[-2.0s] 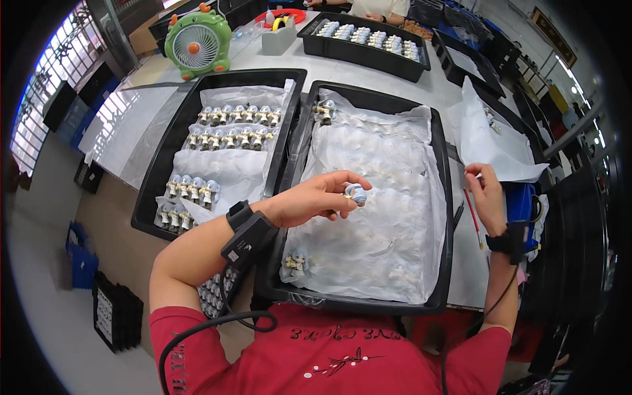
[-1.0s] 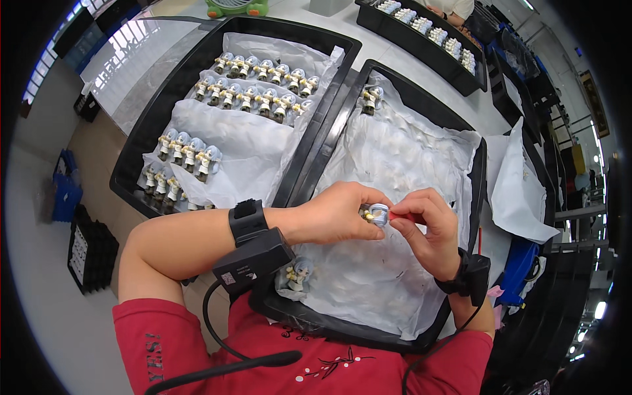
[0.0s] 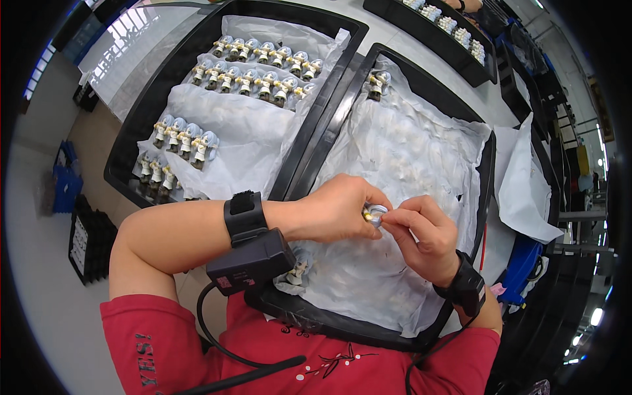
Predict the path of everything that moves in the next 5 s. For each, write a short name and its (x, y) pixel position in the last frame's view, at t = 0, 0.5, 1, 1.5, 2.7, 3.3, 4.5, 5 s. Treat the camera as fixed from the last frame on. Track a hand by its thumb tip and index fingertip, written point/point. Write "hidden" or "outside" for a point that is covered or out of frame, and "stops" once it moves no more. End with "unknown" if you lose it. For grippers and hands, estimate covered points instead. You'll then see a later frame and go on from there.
right hand: (389, 225)/(389, 217) (389, 223)/(390, 214) (392, 224)/(391, 216) (393, 220)/(393, 210) (395, 221)/(397, 212) (390, 223)/(390, 215) (392, 223)/(392, 214) (399, 216)/(400, 208)

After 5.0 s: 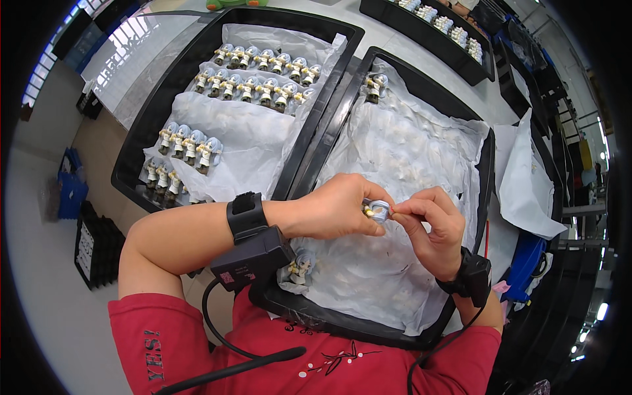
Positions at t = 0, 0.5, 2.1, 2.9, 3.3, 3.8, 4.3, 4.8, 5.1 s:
small blue-haired figurine: (376, 211) (376, 211) (373, 211) (369, 222) stops
small red sanding pad: (396, 213) (396, 215) (413, 200) (392, 226) (387, 231) (390, 230) (385, 232) (389, 230) (390, 229)
left hand: (379, 234)/(389, 212) (379, 234)/(387, 214) (381, 239)/(388, 224) (376, 248)/(381, 231) stops
right hand: (398, 216)/(399, 207) (393, 221)/(394, 211) (408, 204)/(408, 191) (387, 229)/(391, 223) (388, 232)/(390, 226) (390, 233)/(392, 227) (387, 234)/(388, 227) (390, 232)/(391, 228) (393, 230)/(392, 226)

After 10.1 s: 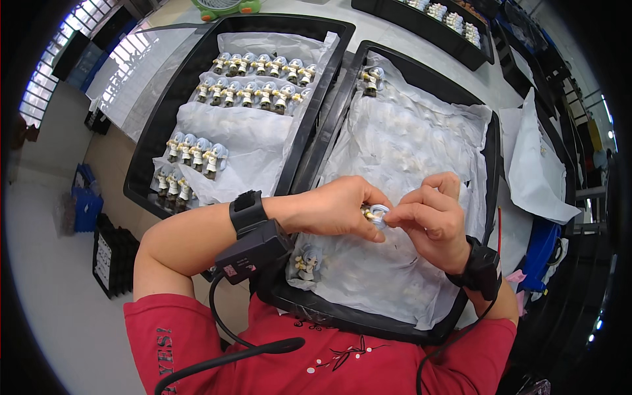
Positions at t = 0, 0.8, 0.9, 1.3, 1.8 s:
small red sanding pad: (394, 222) (407, 210) (406, 212) (392, 224) (395, 219)
right hand: (399, 222)/(395, 219) (408, 212)/(408, 207) (406, 213)/(407, 209) (395, 223)/(392, 219) (397, 221)/(394, 217)

